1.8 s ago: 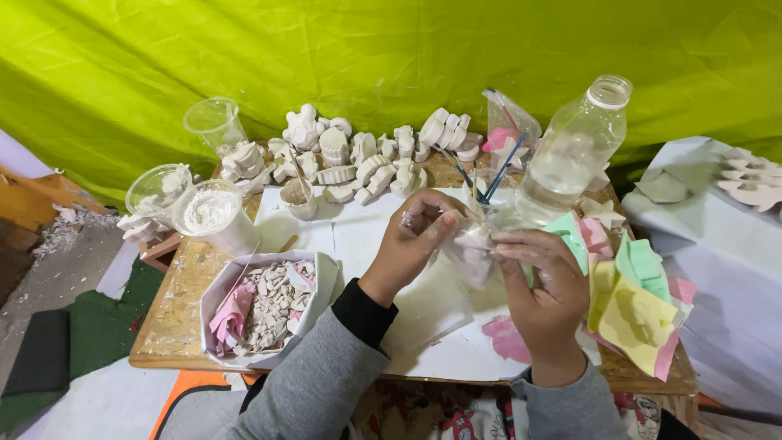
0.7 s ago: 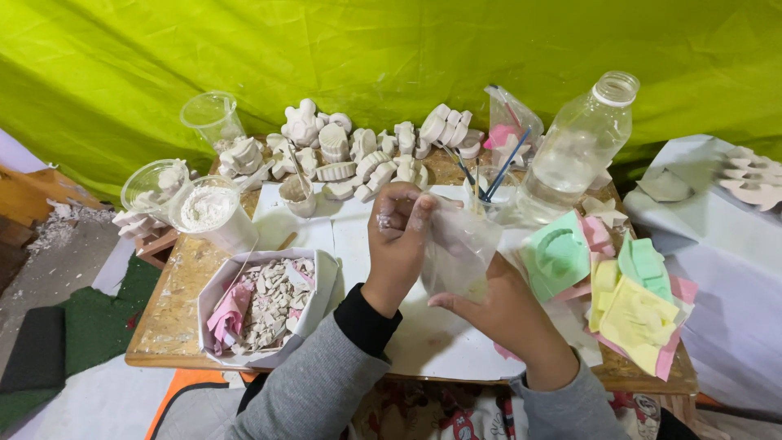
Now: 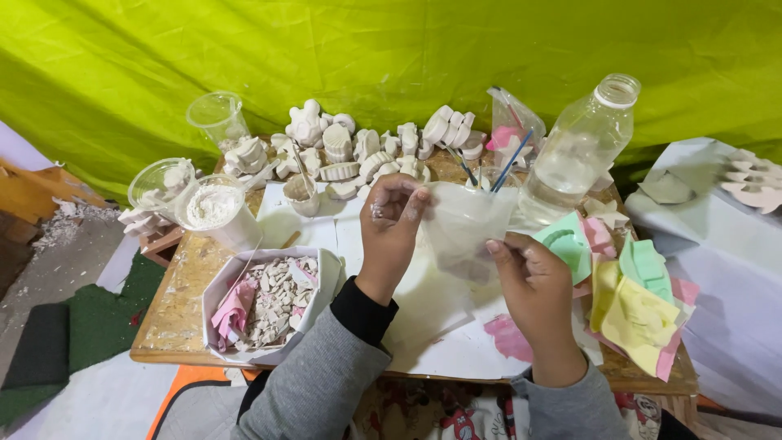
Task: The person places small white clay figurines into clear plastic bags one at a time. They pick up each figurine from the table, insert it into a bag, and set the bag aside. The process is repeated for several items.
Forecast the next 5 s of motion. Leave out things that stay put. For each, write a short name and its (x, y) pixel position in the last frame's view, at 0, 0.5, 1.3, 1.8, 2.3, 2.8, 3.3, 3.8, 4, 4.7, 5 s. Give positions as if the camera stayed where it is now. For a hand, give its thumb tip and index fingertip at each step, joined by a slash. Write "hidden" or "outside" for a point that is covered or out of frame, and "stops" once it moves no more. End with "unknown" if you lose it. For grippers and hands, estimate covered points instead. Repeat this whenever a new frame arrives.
clear plastic bag: (468, 230) (470, 237) (478, 253) (473, 248) (477, 248) (472, 253) (468, 256) (472, 256) (475, 245) (471, 237) (471, 237)
blue paintbrush: (470, 175) (470, 175) (495, 189) (608, 193) (596, 210) (496, 237) (476, 247) (471, 256) (465, 248) (454, 247) (454, 246)
left hand: (425, 191)/(419, 187) (442, 196)/(436, 188) (445, 211)/(456, 215) (443, 206)/(451, 208) (442, 210)/(458, 216) (446, 206)/(460, 218) (445, 206)/(460, 217) (455, 213)/(462, 206) (455, 210)/(454, 210) (436, 200)/(435, 206) (438, 201)/(435, 206)
right hand: (496, 245)/(494, 252) (514, 238)/(518, 240) (504, 178)/(503, 178) (694, 185)/(685, 169) (633, 208)/(642, 174) (491, 215)/(496, 190) (466, 230)/(465, 204) (456, 235)/(470, 226) (489, 216)/(485, 201) stops

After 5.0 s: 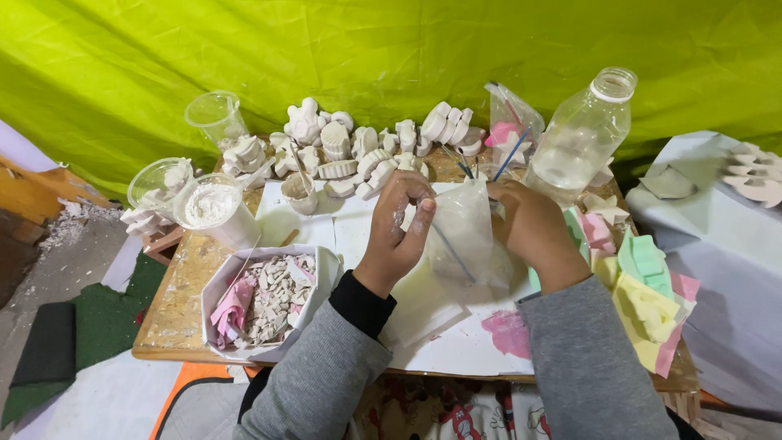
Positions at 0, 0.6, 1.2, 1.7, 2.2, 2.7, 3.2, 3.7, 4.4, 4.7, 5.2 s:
left hand: (431, 199)/(429, 204) (446, 204)/(443, 187) (450, 206)/(450, 189) (451, 205)/(450, 200) (451, 207)/(457, 205) (456, 213)/(462, 218) (450, 204)/(438, 169) (436, 191)/(433, 170) (430, 193)/(436, 182) (444, 198)/(449, 186) (454, 202)/(439, 209)
right hand: (488, 215)/(483, 194) (492, 219)/(487, 206) (497, 219)/(495, 189) (501, 186)/(500, 185) (543, 157)/(546, 163) (473, 199)/(473, 192) (481, 206)/(485, 199) (492, 205)/(491, 197) (479, 235)/(478, 208) (485, 228)/(489, 220) (501, 208)/(504, 233)

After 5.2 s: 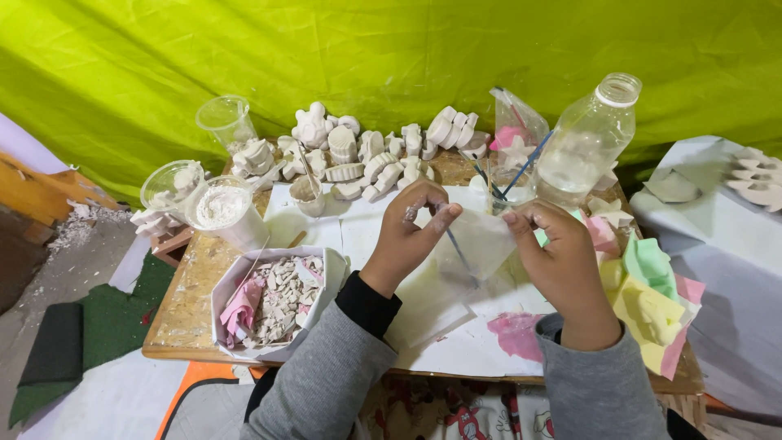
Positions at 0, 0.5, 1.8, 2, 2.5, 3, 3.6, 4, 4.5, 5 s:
clear plastic bag: (474, 247) (465, 251) (476, 256) (476, 256) (472, 257) (465, 257) (465, 246) (472, 231) (469, 234) (454, 244)
blue paintbrush: (456, 247) (453, 250) (457, 251) (461, 252) (461, 254) (459, 251) (462, 234) (476, 222) (473, 222) hidden
left hand: (461, 205)/(447, 212) (453, 198)/(443, 217) (476, 236)/(478, 217) (480, 235)/(471, 223) (475, 228)/(459, 226) (468, 216)/(456, 208) (474, 235)/(461, 188) (485, 244)/(483, 241) (478, 239)/(481, 237) (471, 222)/(491, 233)
right hand: (508, 212)/(511, 237) (472, 240)/(474, 217) (507, 220)/(503, 220) (510, 221)/(505, 220) (495, 230)/(486, 217) (482, 235)/(475, 235) (462, 262)/(472, 268) (473, 249)/(496, 267) (465, 252)/(498, 273) (457, 269)/(475, 278)

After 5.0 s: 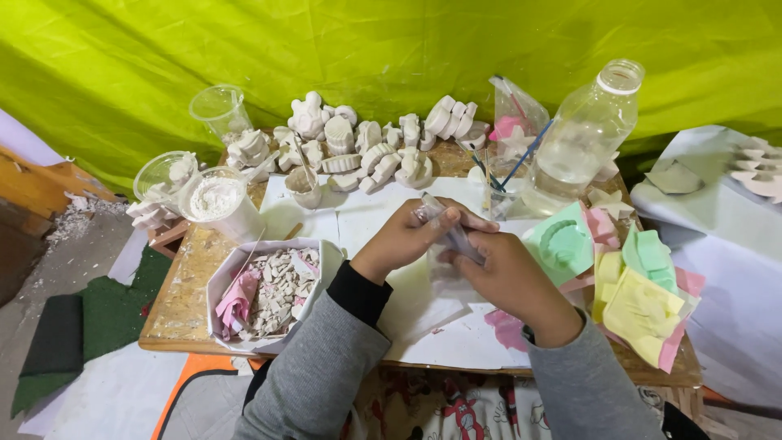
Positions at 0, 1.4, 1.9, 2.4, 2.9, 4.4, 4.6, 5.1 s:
clear plastic bag: (450, 236) (439, 136) (509, 115) (514, 121) (511, 121) (492, 126) stops
blue paintbrush: hidden (446, 137) (507, 117) (512, 110) (499, 119) (483, 130) stops
clear plastic bag: hidden (467, 260) (467, 260) (467, 260) (467, 260) (454, 228) (465, 228) (481, 232)
left hand: (466, 214)/(487, 225) (420, 113)/(418, 107) (488, 91)/(484, 95) (493, 101)/(490, 102) (489, 97)/(478, 96) (449, 227)/(457, 198) (464, 239)/(463, 225) (466, 232)/(467, 224)
right hand: (452, 262)/(471, 271) (586, 205)/(584, 204) (576, 228)/(576, 224) (558, 222)/(556, 216) (553, 222)/(551, 214) (464, 229)/(465, 222) (495, 210)/(496, 209) (505, 226)/(519, 211)

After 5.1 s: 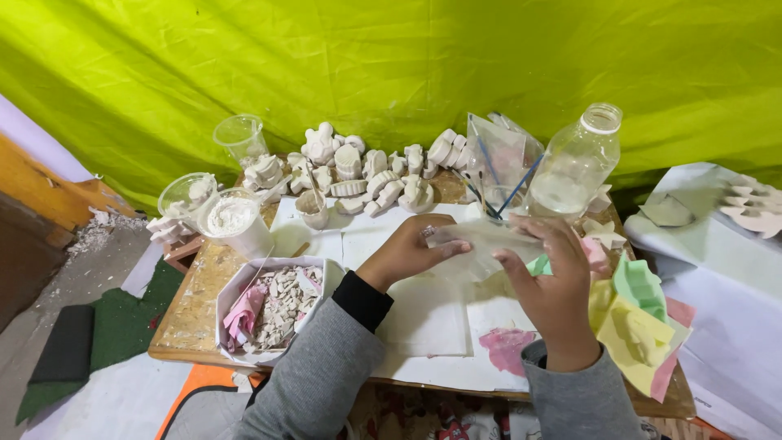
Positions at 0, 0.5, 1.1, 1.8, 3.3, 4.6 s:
clear plastic bag: (481, 248) (483, 243) (477, 240) (472, 250) (314, 180) (325, 176)
white clay figurine: (375, 164) (375, 164) (375, 164) (375, 164) (375, 164) (373, 146)
left hand: (468, 249)/(469, 242) (445, 227)/(422, 248) (471, 253)/(475, 242) (471, 242)/(456, 251) (323, 182)/(327, 189) (321, 177)/(333, 184)
right hand: (503, 242)/(516, 230) (554, 247)/(565, 259) (491, 247)/(486, 263) (483, 252)/(493, 247) (389, 179)/(398, 156) (365, 154)/(371, 128)

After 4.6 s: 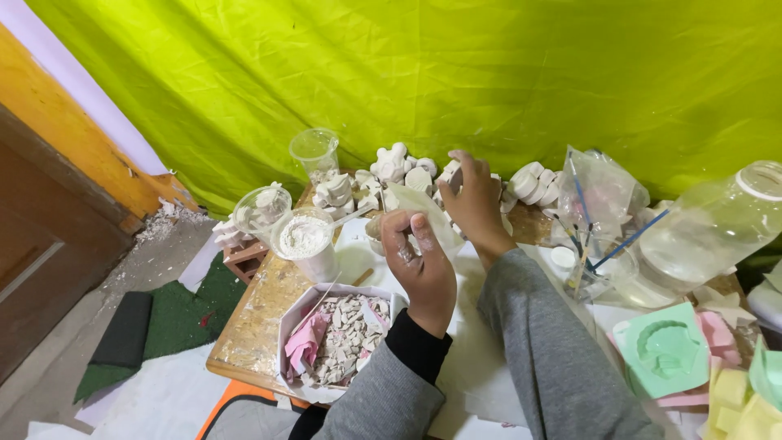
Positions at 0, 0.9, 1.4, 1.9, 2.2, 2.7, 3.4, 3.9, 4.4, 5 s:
clear plastic bag: (423, 220) (527, 275) (552, 305) (553, 306) (559, 310) (566, 309) (548, 298) (545, 300) (569, 312) (564, 322)
white clay figurine: (451, 175) (583, 245) (579, 265) (583, 277) (582, 272) (594, 271) (569, 270) (555, 256) (566, 270) (559, 267)
left hand: (413, 216)/(423, 225) (520, 255)/(510, 262) (544, 272)/(538, 275) (544, 274)/(542, 279) (552, 289)/(553, 290) (565, 306)/(568, 292) (549, 267)/(544, 244) (534, 248)/(534, 232) (545, 250)/(562, 240) (532, 245)/(539, 243)
right hand: (443, 183)/(452, 156) (628, 236)/(600, 223) (573, 277)/(609, 252) (559, 279)/(592, 257) (568, 278)/(597, 260) (579, 273)/(602, 254) (551, 294)/(589, 241) (585, 272)/(611, 249) (618, 269)/(625, 262) (604, 262)/(603, 246)

